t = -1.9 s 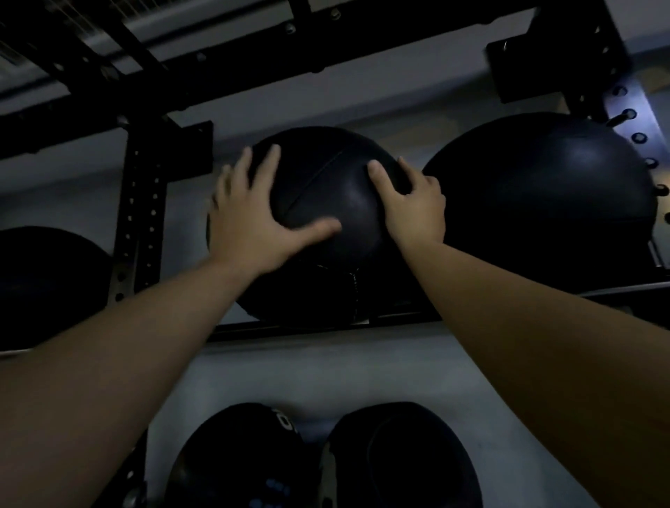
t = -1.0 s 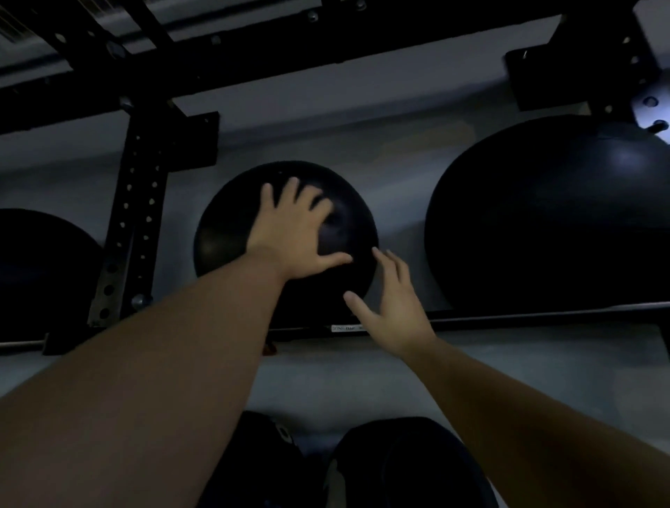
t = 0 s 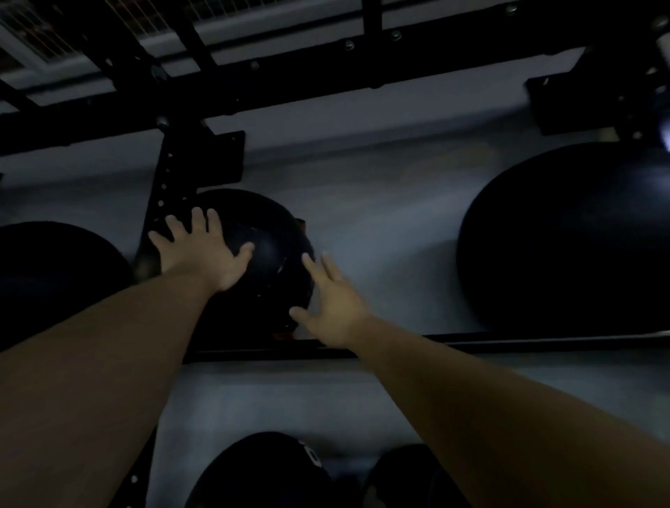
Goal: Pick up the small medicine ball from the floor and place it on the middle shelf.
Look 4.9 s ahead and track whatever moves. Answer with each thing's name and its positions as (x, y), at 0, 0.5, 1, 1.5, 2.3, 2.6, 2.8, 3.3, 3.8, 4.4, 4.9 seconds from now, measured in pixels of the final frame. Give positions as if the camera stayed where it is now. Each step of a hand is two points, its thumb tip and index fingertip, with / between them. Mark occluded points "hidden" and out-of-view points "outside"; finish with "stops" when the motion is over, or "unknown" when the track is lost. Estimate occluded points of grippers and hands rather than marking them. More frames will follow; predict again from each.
large black medicine ball with orange tag: (239, 267) (434, 277) stops
left hand: (254, 242)/(212, 210) outside/(566, 274) unknown
right hand: (290, 308)/(305, 252) outside unknown

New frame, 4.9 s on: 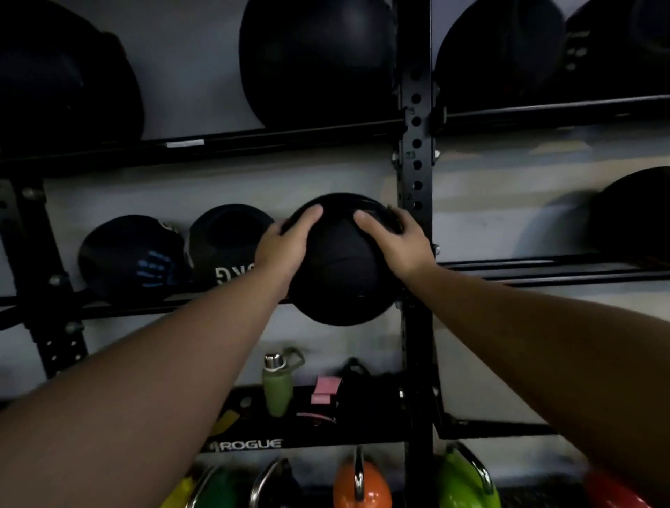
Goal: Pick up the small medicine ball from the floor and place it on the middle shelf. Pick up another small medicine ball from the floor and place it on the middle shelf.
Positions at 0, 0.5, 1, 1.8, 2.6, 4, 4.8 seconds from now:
small black medicine ball: (343, 259) (335, 254) (333, 253) (331, 243) stops
left hand: (322, 205)/(309, 221) (344, 237)/(320, 227) (338, 241)/(317, 222) (441, 367)/(398, 339) unknown
right hand: (356, 214)/(381, 205) (345, 225)/(357, 225) (343, 227)/(355, 222) (603, 367)/(610, 353) unknown

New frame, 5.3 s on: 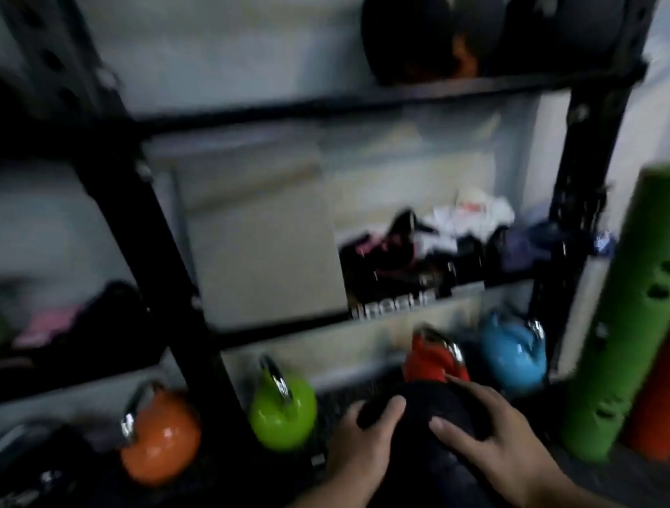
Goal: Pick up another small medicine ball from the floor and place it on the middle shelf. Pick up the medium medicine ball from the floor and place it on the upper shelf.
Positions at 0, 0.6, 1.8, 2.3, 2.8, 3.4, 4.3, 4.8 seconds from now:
small black medicine ball with white marking: (429, 448) outside (304, 28) stops
left hand: (402, 394)/(386, 408) outside outside unknown
right hand: (434, 424)/(442, 379) outside outside unknown

